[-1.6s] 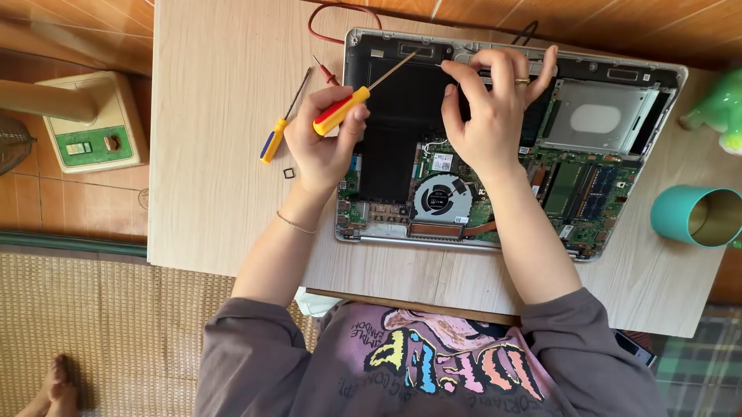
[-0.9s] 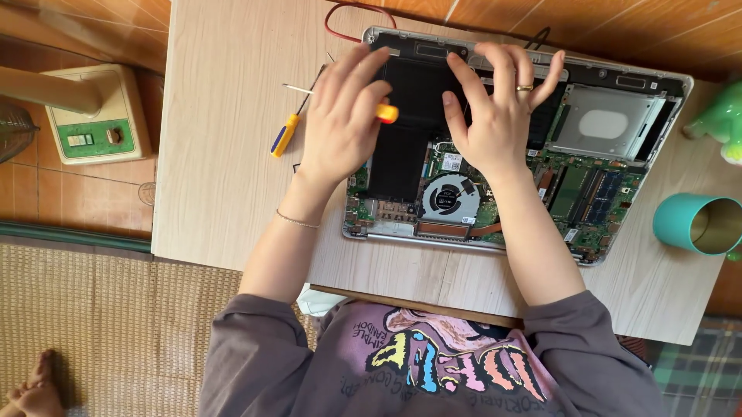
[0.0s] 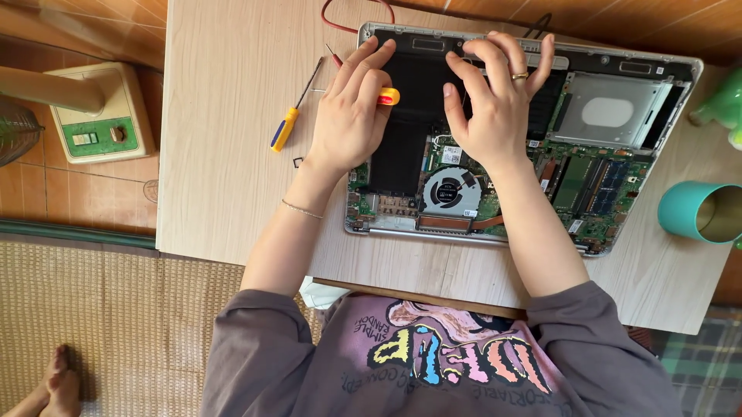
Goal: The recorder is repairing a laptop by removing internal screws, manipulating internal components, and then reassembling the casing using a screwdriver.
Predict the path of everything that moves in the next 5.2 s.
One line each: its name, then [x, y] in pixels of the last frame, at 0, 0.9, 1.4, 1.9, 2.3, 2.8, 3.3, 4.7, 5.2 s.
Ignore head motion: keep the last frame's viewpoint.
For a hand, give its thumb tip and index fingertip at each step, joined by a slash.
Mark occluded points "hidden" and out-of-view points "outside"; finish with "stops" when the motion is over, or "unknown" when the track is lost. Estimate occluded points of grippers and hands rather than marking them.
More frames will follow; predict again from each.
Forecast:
red and yellow screwdriver: [384, 96] [384, 96] [397, 94] [401, 90] [408, 89] [416, 96] [491, 27] [483, 30] outside
left hand: [385, 95]/[383, 86] [386, 97]/[394, 66] [391, 98]/[400, 64] [388, 95]/[398, 65] [389, 95]/[400, 66] [404, 101]/[390, 71] [417, 90]/[393, 79] [417, 83]/[402, 81] [459, 72]/[435, 56]
right hand: [456, 88]/[454, 69] [460, 89]/[461, 68] [452, 90]/[453, 68] [486, 80]/[473, 68] [488, 73]/[476, 70] [494, 72]/[477, 69] [491, 72]/[477, 66] [486, 74]/[476, 72] [491, 71]/[492, 58]

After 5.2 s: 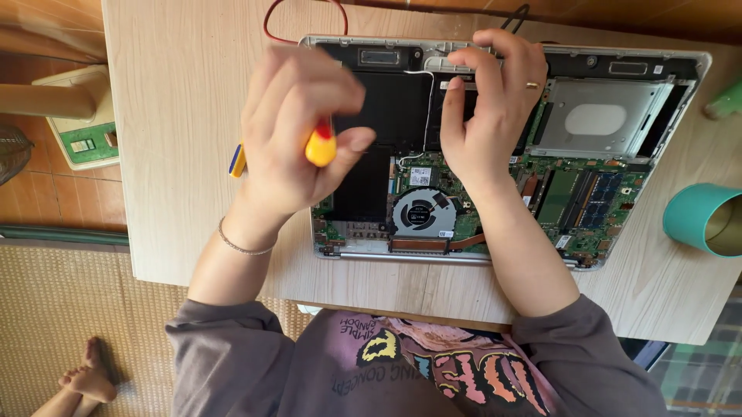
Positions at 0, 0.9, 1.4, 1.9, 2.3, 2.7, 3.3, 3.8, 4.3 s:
red and yellow screwdriver: [321, 141] [263, 161] [284, 179] stops
blue and yellow screwdriver: [239, 158] [239, 158] [263, 122] [243, 191] [347, 103] [351, 93] [315, 39] [338, 52] [340, 65]
left hand: [375, 117]/[346, 99] [293, 129]/[276, 138] [286, 129]/[269, 120] [264, 138]/[274, 116] [337, 123]/[358, 97] [343, 111]/[360, 83] [306, 63]/[342, 52] [331, 78]/[349, 63] [328, 90]/[349, 69]
right hand: [457, 77]/[455, 64] [447, 77]/[459, 65] [450, 80]/[468, 41] [443, 75]/[468, 34] [440, 75]/[465, 31] [443, 77]/[465, 31] [460, 74]/[454, 57] [452, 90]/[435, 78] [452, 91]/[434, 83]

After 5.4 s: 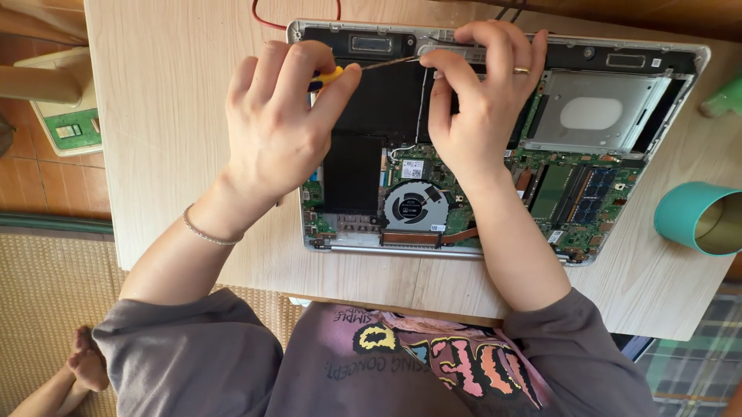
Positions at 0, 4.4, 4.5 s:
blue and yellow screwdriver: [337, 73] [222, 145] [222, 145]
right hand: [447, 81]/[430, 73] [424, 250]/[463, 201] [430, 264]/[479, 207]

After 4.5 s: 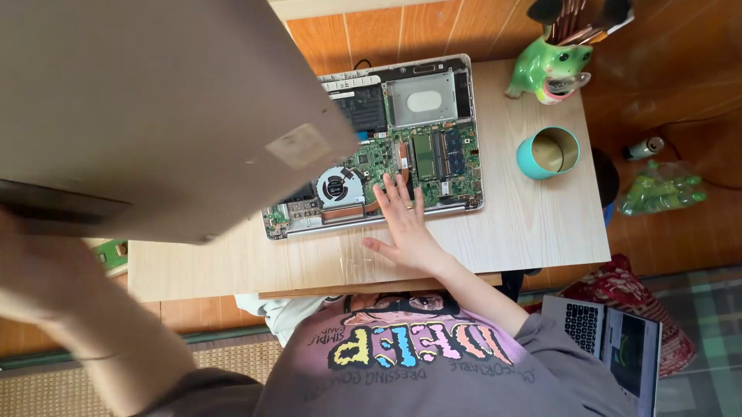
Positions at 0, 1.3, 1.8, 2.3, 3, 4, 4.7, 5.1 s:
silver laptop bottom cover: hidden [375, 171] [366, 166] [355, 155] [360, 159] stops
right hand: [364, 243]/[379, 185] [488, 172]/[484, 161] [454, 159]/[480, 135] [438, 145]/[471, 115] [442, 152]/[474, 119] [446, 141]/[477, 117] [451, 46]/[454, 89] [450, 49]/[452, 82]

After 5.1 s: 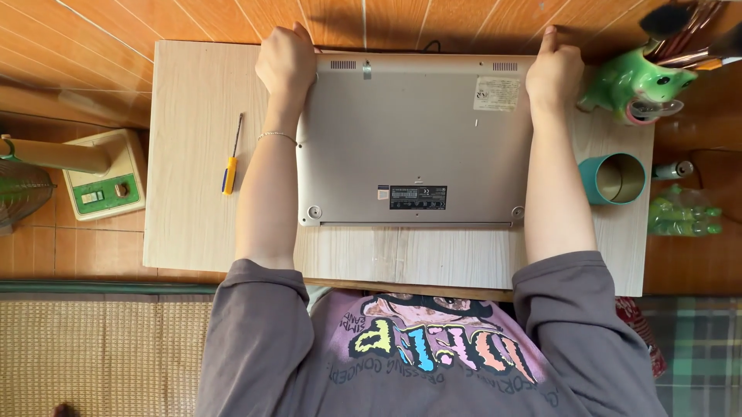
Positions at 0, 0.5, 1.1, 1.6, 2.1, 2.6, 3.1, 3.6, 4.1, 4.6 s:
silver laptop: [417, 140] [417, 140] [417, 140] [417, 140] [417, 140] [417, 140] [424, 128] [404, 105] [485, 140] [529, 201]
silver laptop bottom cover: [417, 140] [415, 140] [414, 138] [417, 139] [421, 133] [415, 128] [424, 128] [404, 114] [479, 177] [510, 245]
left hand: [298, 23]/[306, 57] [377, 23]/[361, 47] [373, 18]/[364, 49] [372, 21]/[359, 51] [331, 14]/[320, 49] [294, 152]/[294, 144] [301, 152]/[309, 159] [271, 140]/[241, 120] [400, 229]/[374, 170] [421, 217]/[396, 156]
right hand: [552, 26]/[540, 66] [551, 25]/[538, 66] [496, 26]/[509, 58] [476, 32]/[488, 58] [477, 27]/[488, 50] [479, 19]/[490, 44] [502, 11]/[511, 47] [614, 79]/[570, 111] [548, 171]/[534, 141] [582, 189]/[618, 122]

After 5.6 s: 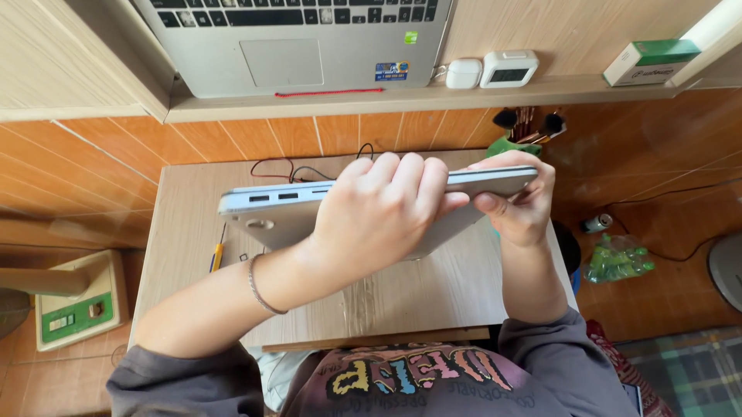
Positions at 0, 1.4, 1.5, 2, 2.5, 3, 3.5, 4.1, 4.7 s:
silver laptop: [388, 203] [344, 232] [334, 233] [319, 250] [338, 235] [365, 210] [374, 231] [381, 225] [375, 224]
silver laptop bottom cover: [429, 232] [351, 248] [343, 249] [341, 256] [354, 244] [378, 220] [401, 243] [390, 235] [386, 234]
left hand: [462, 195]/[415, 187] [284, 224]/[279, 182] [278, 224]/[274, 192] [232, 231]/[268, 193] [270, 239]/[284, 198] [302, 252]/[296, 233] [373, 255]/[356, 226] [418, 221]/[403, 202] [307, 255]/[281, 235]
right hand: [481, 200]/[480, 171] [381, 214]/[386, 178] [376, 221]/[386, 190] [377, 223]/[393, 194] [384, 217]/[407, 192] [438, 218]/[477, 184] [497, 230]/[501, 204] [499, 193]/[524, 176] [438, 188]/[450, 192]

